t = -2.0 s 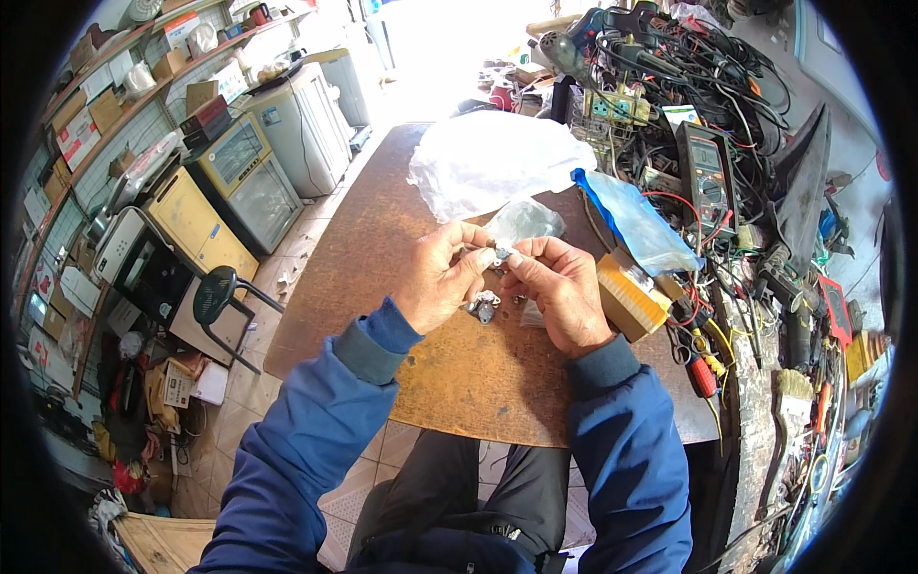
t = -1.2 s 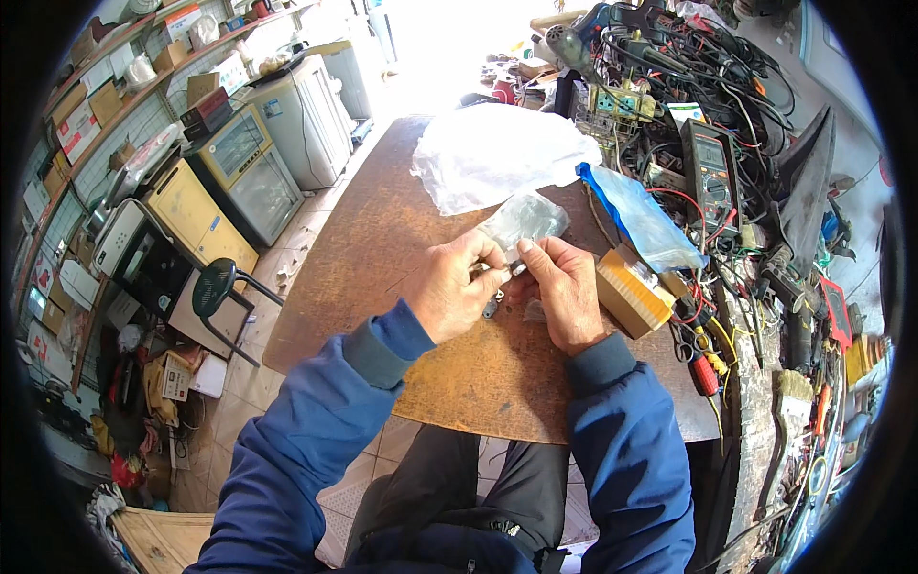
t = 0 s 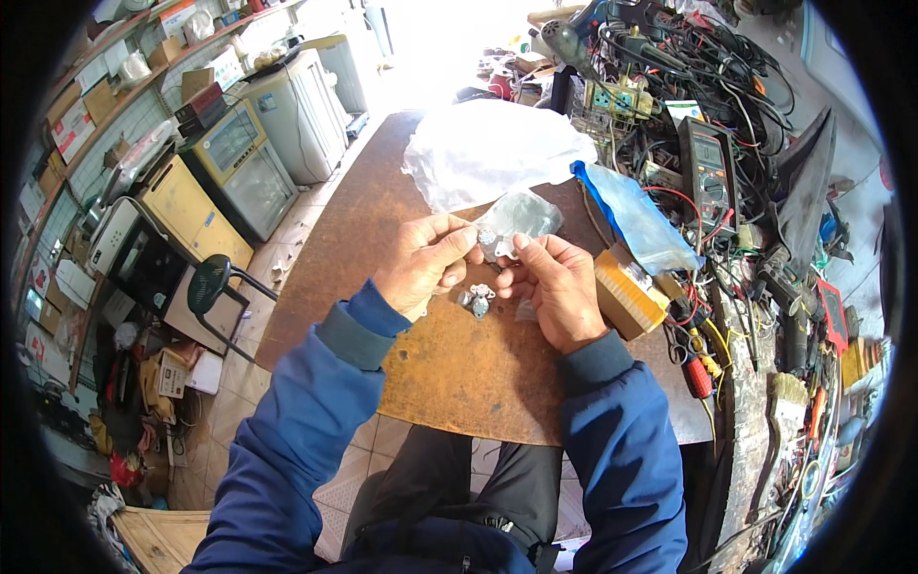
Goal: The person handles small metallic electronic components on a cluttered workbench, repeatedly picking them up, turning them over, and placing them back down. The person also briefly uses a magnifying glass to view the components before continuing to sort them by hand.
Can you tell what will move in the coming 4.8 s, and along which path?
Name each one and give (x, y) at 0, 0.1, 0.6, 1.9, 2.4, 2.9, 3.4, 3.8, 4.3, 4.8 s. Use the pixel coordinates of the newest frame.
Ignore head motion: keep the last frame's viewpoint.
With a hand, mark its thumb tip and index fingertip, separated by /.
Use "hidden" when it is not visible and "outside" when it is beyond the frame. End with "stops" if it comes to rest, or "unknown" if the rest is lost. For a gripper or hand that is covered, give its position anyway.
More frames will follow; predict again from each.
left hand: (472, 232)/(480, 237) (471, 231)/(480, 238) (457, 217)/(469, 226) (467, 227)/(475, 238) (472, 233)/(479, 242) (477, 236)/(480, 243) (478, 236)/(480, 243) (480, 237)/(480, 244) (471, 229)/(473, 237) (464, 224)/(463, 233)
right hand: (524, 236)/(513, 256) (523, 238)/(511, 257) (521, 248)/(509, 255) (518, 246)/(506, 251) (514, 247)/(502, 254) (511, 250)/(501, 258) (509, 254)/(497, 255) (509, 253)/(499, 255) (517, 246)/(511, 252) (519, 245)/(511, 250)

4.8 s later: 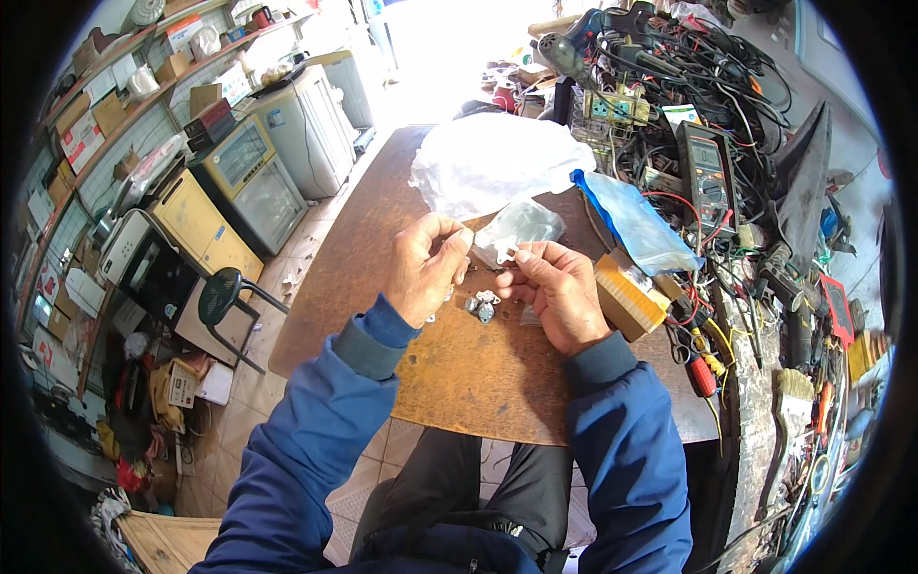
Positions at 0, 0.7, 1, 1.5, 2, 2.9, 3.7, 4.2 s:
left hand: (468, 233)/(468, 242) (478, 241)/(478, 247) (482, 244)/(482, 250) (483, 248)/(480, 252) (487, 252)/(489, 245) (488, 257)/(492, 254) (487, 250)/(491, 250) (483, 250)/(490, 248)
right hand: (522, 252)/(514, 257) (516, 255)/(508, 260) (514, 256)/(507, 262) (506, 261)/(499, 256) (503, 264)/(488, 256) (502, 272)/(492, 269) (501, 271)/(489, 257) (503, 271)/(487, 261)

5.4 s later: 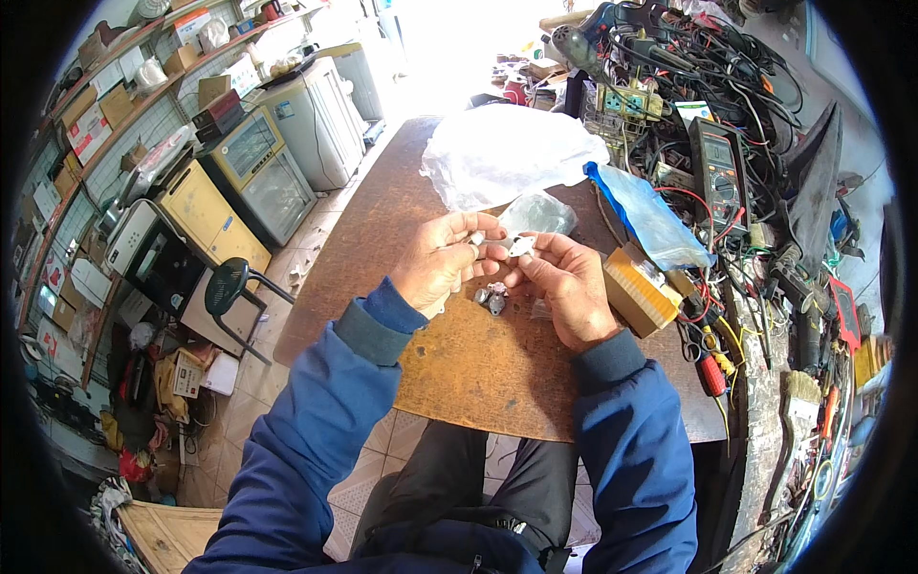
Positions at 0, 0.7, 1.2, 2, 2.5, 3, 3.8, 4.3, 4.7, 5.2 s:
white-faced metal disc thermostat: (478, 238) (495, 240) (486, 242) (467, 220) (448, 245) (432, 267) (416, 258) (429, 256) (444, 256) (442, 260)
black and silver disc thermostat: hidden hidden hidden (436, 304) (436, 304) (436, 304) (452, 280) (464, 272) (486, 271) (490, 267)
left hand: (481, 246)/(495, 224) (480, 228)/(502, 225) (472, 228)/(492, 229) (457, 206)/(468, 218) (429, 223)/(424, 237) (457, 290)/(447, 274) (446, 280)/(455, 271) (451, 267)/(458, 261) (471, 268)/(479, 260) (479, 269)/(481, 259)
right hand: (524, 258)/(511, 246) (528, 253)/(518, 241) (525, 253)/(515, 245) (534, 241)/(528, 230) (516, 276)/(521, 264) (518, 280)/(520, 271) (515, 281)/(516, 271) (492, 293)/(496, 267) (487, 293)/(490, 266) (491, 285)/(492, 262)

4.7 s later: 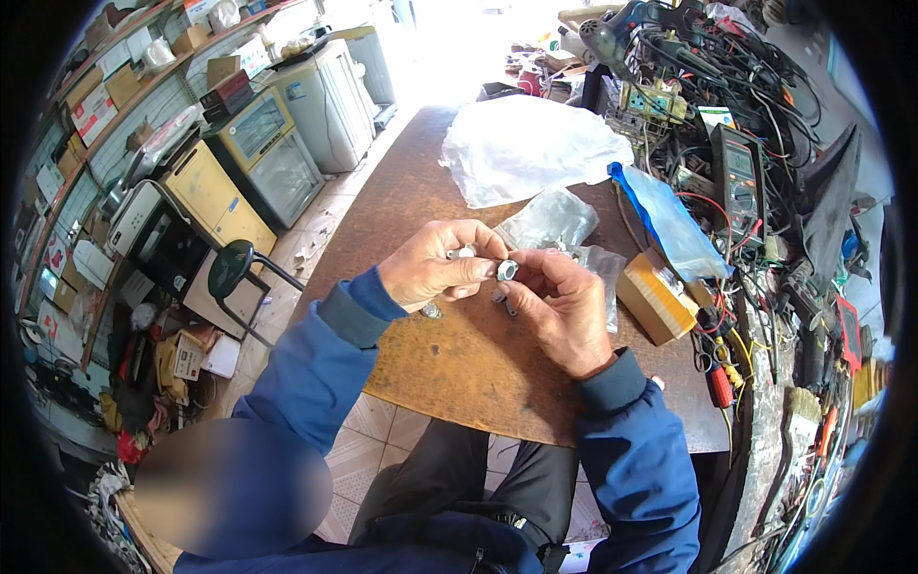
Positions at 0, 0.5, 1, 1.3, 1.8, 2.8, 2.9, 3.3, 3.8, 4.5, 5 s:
white-faced metal disc thermostat: (463, 253) (460, 256) (463, 262) (466, 265) (459, 259) (464, 261) (465, 261) (466, 261) (442, 243) (455, 259) (465, 272)
black and silver disc thermostat: (506, 270) (510, 266) (515, 263) (516, 266) (512, 259) (508, 262) (508, 262) (509, 262) (533, 267) (533, 274) (516, 272)
left hand: (491, 266)/(499, 258) (499, 268)/(501, 257) (505, 282)/(511, 254) (508, 286)/(513, 260) (502, 273)/(502, 260) (497, 271)/(504, 247) (498, 272)/(504, 247) (495, 271)/(503, 248) (480, 256)/(480, 246) (474, 292)/(473, 273) (500, 283)/(497, 270)
right hand: (505, 292)/(510, 265) (510, 285)/(512, 260) (532, 266)/(508, 263) (532, 264)/(509, 266) (526, 268)/(513, 253) (520, 274)/(527, 228) (520, 273)/(527, 228) (521, 272)/(527, 228) (545, 262)/(542, 241) (546, 267)/(542, 250) (530, 270)/(527, 248)

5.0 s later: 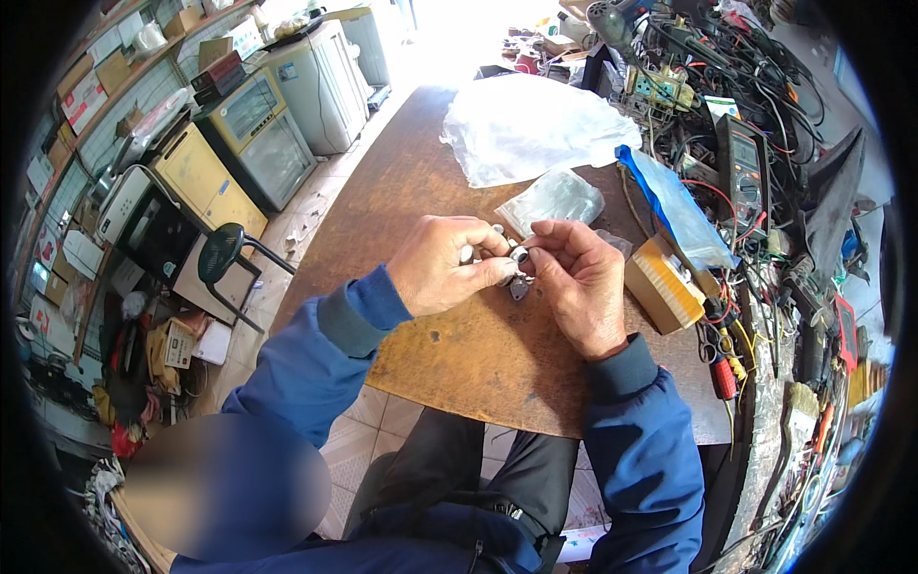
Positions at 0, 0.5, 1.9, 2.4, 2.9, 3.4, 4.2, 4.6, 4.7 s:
white and silver disc thermostat: hidden hidden (482, 251) (506, 252) (506, 248) (509, 248) (514, 242) (512, 250) (514, 250)
left hand: (504, 267)/(500, 253) (499, 261)/(500, 248) (480, 262)/(483, 243) (497, 265)/(510, 238) (497, 260)/(510, 236) (492, 254)/(517, 233) (492, 244)/(497, 233) stops
right hand: (535, 254)/(532, 230) (526, 263)/(519, 245) (545, 261)/(539, 246) (517, 259)/(511, 256) (516, 255)/(511, 258) (512, 258)/(513, 268) (515, 258)/(515, 239) stops

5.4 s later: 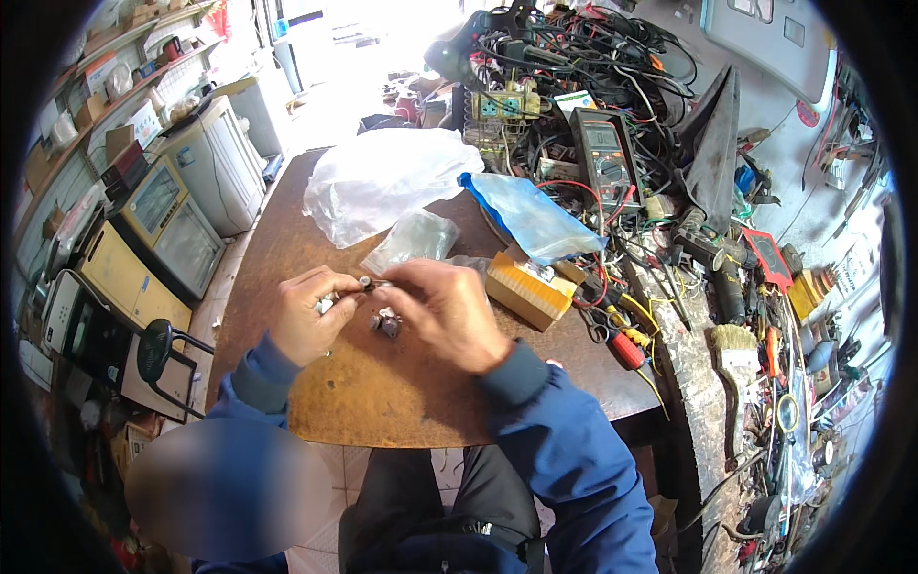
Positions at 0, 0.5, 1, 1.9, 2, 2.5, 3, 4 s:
white-faced metal disc thermostat: (326, 303) (304, 288) (301, 275) (328, 294) (333, 287) (341, 301) stops
white and silver disc thermostat: (366, 284) hidden hidden (354, 290) (363, 283) (384, 299) stops
left hand: (354, 297)/(354, 285) (329, 277)/(328, 271) (317, 277)/(317, 270) (354, 296)/(355, 280) (361, 293)/(362, 277) (380, 308)/(380, 288) (376, 299)/(383, 282) (369, 303)/(368, 292)
right hand: (392, 292)/(393, 274) (545, 264)/(550, 253) (510, 234)/(514, 236) (420, 289)/(420, 284) (412, 293)/(411, 290) (396, 294)/(390, 296) (395, 298)/(389, 299) (395, 305)/(394, 286)

